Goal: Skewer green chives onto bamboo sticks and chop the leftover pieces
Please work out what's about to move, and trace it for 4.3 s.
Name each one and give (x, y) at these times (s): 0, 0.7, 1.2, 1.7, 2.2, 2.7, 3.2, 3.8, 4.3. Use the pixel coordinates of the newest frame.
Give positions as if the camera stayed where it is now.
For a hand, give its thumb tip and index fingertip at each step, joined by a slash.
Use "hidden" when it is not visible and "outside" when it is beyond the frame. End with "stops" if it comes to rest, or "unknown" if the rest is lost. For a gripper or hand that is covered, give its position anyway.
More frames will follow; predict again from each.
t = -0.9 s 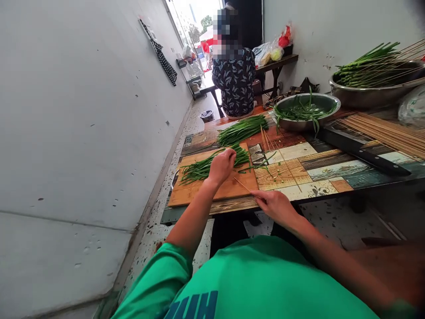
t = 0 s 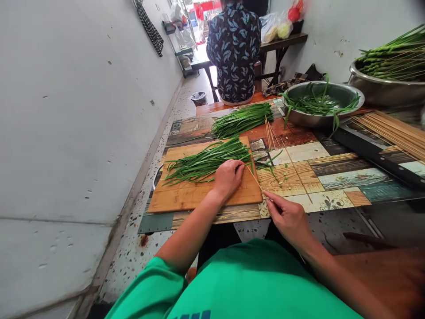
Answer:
bamboo skewer: (265, 195) (263, 193) (266, 192) (267, 189) (268, 191) (267, 193) (268, 193) (267, 192) (273, 193)
small bunch of green chives: (222, 175) (221, 176) (233, 184) (235, 183) (237, 186) (237, 186) (238, 186) (229, 185) (237, 187)
left hand: (243, 166)/(244, 167) (246, 168)/(248, 169) (248, 159)/(247, 154) (245, 161)/(248, 158) (249, 167)/(249, 167) (246, 165)/(248, 166) (247, 166)/(250, 165) (251, 180)/(256, 180) (252, 162)/(254, 160)

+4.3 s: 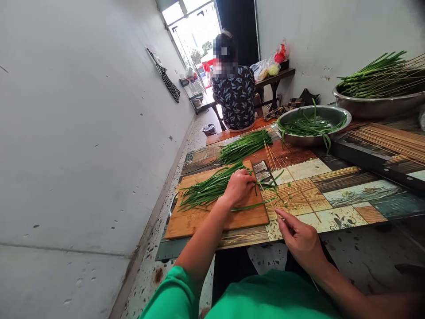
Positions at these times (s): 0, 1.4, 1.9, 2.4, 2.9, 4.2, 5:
left hand: (255, 184)/(257, 182) (248, 186)/(251, 186) (248, 187)/(252, 185) (252, 191)/(254, 192) (248, 183)/(250, 184) (257, 197)/(261, 197) (250, 182)/(252, 183)

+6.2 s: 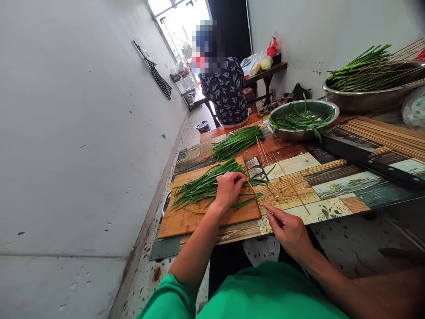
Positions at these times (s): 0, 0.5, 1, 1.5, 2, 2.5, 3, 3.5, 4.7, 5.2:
left hand: (244, 179)/(245, 180) (239, 177)/(241, 178) (242, 179)/(244, 180) (250, 189)/(252, 191) (241, 186)/(242, 187) (242, 177)/(245, 179) (243, 178)/(245, 179) (247, 185)/(250, 186) (257, 191)/(257, 193) (241, 184)/(242, 184)

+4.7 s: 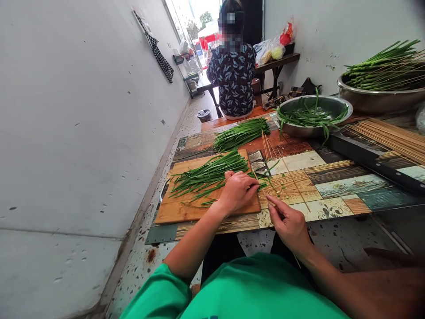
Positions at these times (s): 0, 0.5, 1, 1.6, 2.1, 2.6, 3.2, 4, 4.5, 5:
left hand: (259, 186)/(259, 188) (243, 177)/(244, 177) (245, 172)/(249, 172) (245, 172)/(248, 171) (252, 185)/(257, 186) (244, 175)/(243, 177) (242, 171)/(243, 172) (241, 168)/(241, 168) (223, 150)/(221, 149) (245, 168)/(246, 171)

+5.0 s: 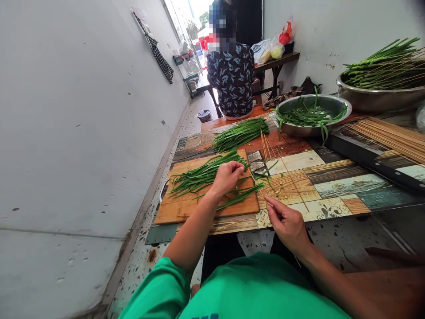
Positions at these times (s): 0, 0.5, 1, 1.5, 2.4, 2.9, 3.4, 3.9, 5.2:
left hand: (244, 168)/(245, 171) (245, 170)/(245, 171) (245, 171)/(245, 171) (246, 170)/(246, 171) (248, 173)/(248, 174) (243, 177)/(246, 178) (242, 172)/(245, 170) (243, 171)/(247, 171) (250, 184)/(256, 185)

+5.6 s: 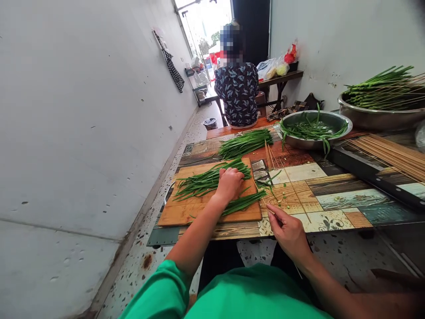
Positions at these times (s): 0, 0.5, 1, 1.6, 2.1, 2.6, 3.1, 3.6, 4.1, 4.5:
left hand: (243, 181)/(243, 181) (246, 179)/(249, 180) (246, 181)/(249, 184) (248, 183)/(250, 184) (248, 185)/(253, 182) (247, 184)/(250, 184) (247, 186)/(249, 184) (244, 185)/(245, 186) (245, 184)/(246, 186) (253, 192)/(254, 195)

